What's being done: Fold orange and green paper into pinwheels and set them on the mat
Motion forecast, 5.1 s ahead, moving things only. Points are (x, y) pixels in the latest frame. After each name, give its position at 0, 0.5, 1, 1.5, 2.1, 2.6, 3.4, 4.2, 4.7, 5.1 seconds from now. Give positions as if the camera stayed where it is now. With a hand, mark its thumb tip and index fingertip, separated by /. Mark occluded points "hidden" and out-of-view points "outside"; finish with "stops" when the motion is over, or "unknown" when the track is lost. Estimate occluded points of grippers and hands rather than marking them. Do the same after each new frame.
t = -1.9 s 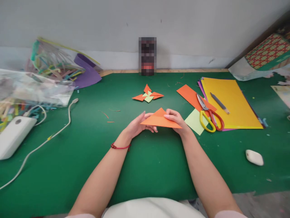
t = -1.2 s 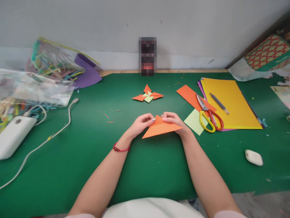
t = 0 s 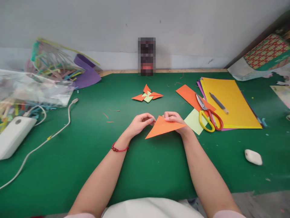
orange folded paper triangle: (163, 127) (163, 128) (161, 126) (164, 117) (155, 114) (150, 123) (151, 120) stops
left hand: (155, 119)/(154, 121) (156, 123)/(156, 124) (154, 121)/(156, 123) (142, 112)/(141, 101) (145, 117)/(147, 120) (138, 118)/(137, 122) (151, 128)/(151, 126) (147, 121)/(147, 123) stops
right hand: (164, 119)/(171, 122) (164, 121)/(170, 122) (163, 120)/(169, 122) (167, 112)/(172, 115) (180, 101)/(170, 107) (157, 125)/(155, 127) (157, 125)/(153, 125) (156, 118)/(159, 122) stops

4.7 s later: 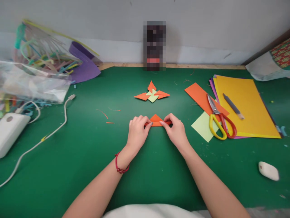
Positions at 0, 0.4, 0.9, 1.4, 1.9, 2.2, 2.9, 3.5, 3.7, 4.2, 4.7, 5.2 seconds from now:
orange folded paper triangle: (156, 121) (155, 122) (155, 122) (155, 121) (156, 121) (156, 122) (158, 121) (156, 122) (156, 123) (157, 125) (153, 131) (157, 127)
left hand: (150, 123)/(149, 126) (149, 122)/(148, 125) (150, 122)/(149, 124) (150, 121)/(145, 122) (146, 123)/(145, 124) (146, 122)/(145, 125) (152, 130)/(153, 118) (162, 142)/(155, 124) (162, 141)/(156, 124) (161, 140)/(156, 124) (161, 140)/(156, 124) (157, 137)/(156, 124)
right hand: (161, 121)/(164, 124) (162, 121)/(163, 123) (163, 121)/(164, 125) (163, 121)/(163, 126) (163, 121)/(163, 125) (164, 121)/(162, 125) (164, 121)/(162, 125) (164, 121)/(162, 125) (163, 121)/(161, 123) (162, 121)/(164, 110) (153, 106)/(160, 89) (179, 102)/(171, 92)

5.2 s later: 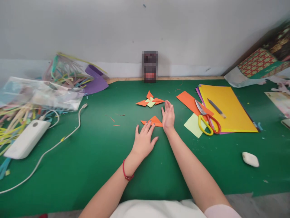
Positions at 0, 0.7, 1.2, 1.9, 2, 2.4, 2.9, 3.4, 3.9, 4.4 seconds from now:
left hand: (156, 135)/(155, 125) (159, 111)/(159, 103) (158, 112)/(159, 103) (141, 102)/(148, 98) (143, 102)/(150, 100) (159, 110)/(159, 104) (159, 112)/(159, 104) (158, 114)/(158, 103) (152, 108)/(155, 103) (153, 110)/(155, 103)
right hand: (172, 106)/(165, 99) (165, 106)/(160, 101) (166, 103)/(162, 101) (170, 102)/(162, 104) (170, 102)/(161, 104) (170, 102)/(161, 105) (164, 101)/(157, 106) (157, 103)/(155, 107) (161, 105)/(157, 107) (156, 108)/(153, 106)

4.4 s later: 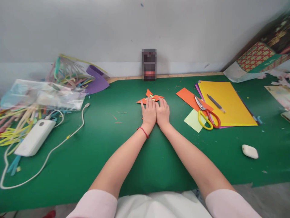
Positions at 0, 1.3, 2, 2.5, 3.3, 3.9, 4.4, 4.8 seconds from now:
orange folded paper triangle: (159, 120) (159, 120) (159, 120) (157, 119) (155, 117) (145, 106) (156, 108) (153, 109)
left hand: (154, 107)/(155, 101) (157, 108)/(159, 102) (153, 106)/(156, 99) (159, 110)/(163, 106) (154, 121)/(154, 121) (143, 111)/(141, 113) (150, 114)/(149, 114) (152, 114)/(147, 106)
right hand: (156, 105)/(153, 103) (162, 104)/(159, 105) (165, 104)/(162, 104) (157, 113)/(155, 111) (159, 115)/(154, 114) (155, 114)/(155, 112) (151, 118)/(151, 120) (153, 117)/(153, 123)

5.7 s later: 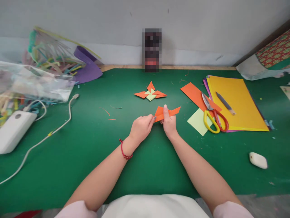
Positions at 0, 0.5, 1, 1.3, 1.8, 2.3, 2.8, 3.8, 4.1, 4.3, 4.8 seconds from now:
orange folded paper triangle: (164, 113) (162, 114) (162, 114) (162, 114) (157, 109) (155, 108) (152, 107) (153, 115) stops
left hand: (154, 117)/(152, 124) (152, 122)/(152, 124) (149, 123)/(153, 125) (153, 122)/(152, 124) (152, 115)/(150, 123) (150, 114)/(147, 122) (148, 112)/(146, 120) (153, 119)/(149, 125) (152, 119)/(148, 125) (153, 120)/(148, 126) (154, 120)/(151, 126)
right hand: (165, 106)/(164, 120) (163, 106)/(164, 120) (162, 106)/(163, 119) (163, 106)/(165, 120) (158, 110)/(160, 123) (151, 115)/(154, 121) (152, 117)/(154, 122) (157, 118)/(156, 121) (160, 117)/(158, 118) (162, 116)/(159, 117) (162, 115)/(160, 116)

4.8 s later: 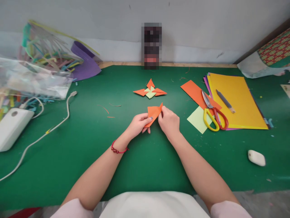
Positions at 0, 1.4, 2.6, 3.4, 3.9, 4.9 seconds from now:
orange folded paper triangle: (154, 113) (153, 109) (161, 109) stops
left hand: (154, 118)/(150, 124) (155, 114)/(149, 121) (158, 117)/(154, 121) (158, 117)/(154, 120) (156, 115)/(156, 123) (157, 115)/(154, 129)
right hand: (162, 113)/(159, 114) (159, 112)/(159, 116) (167, 100)/(167, 114) (156, 108)/(162, 120) (155, 110)/(158, 119) (156, 111)/(159, 120)

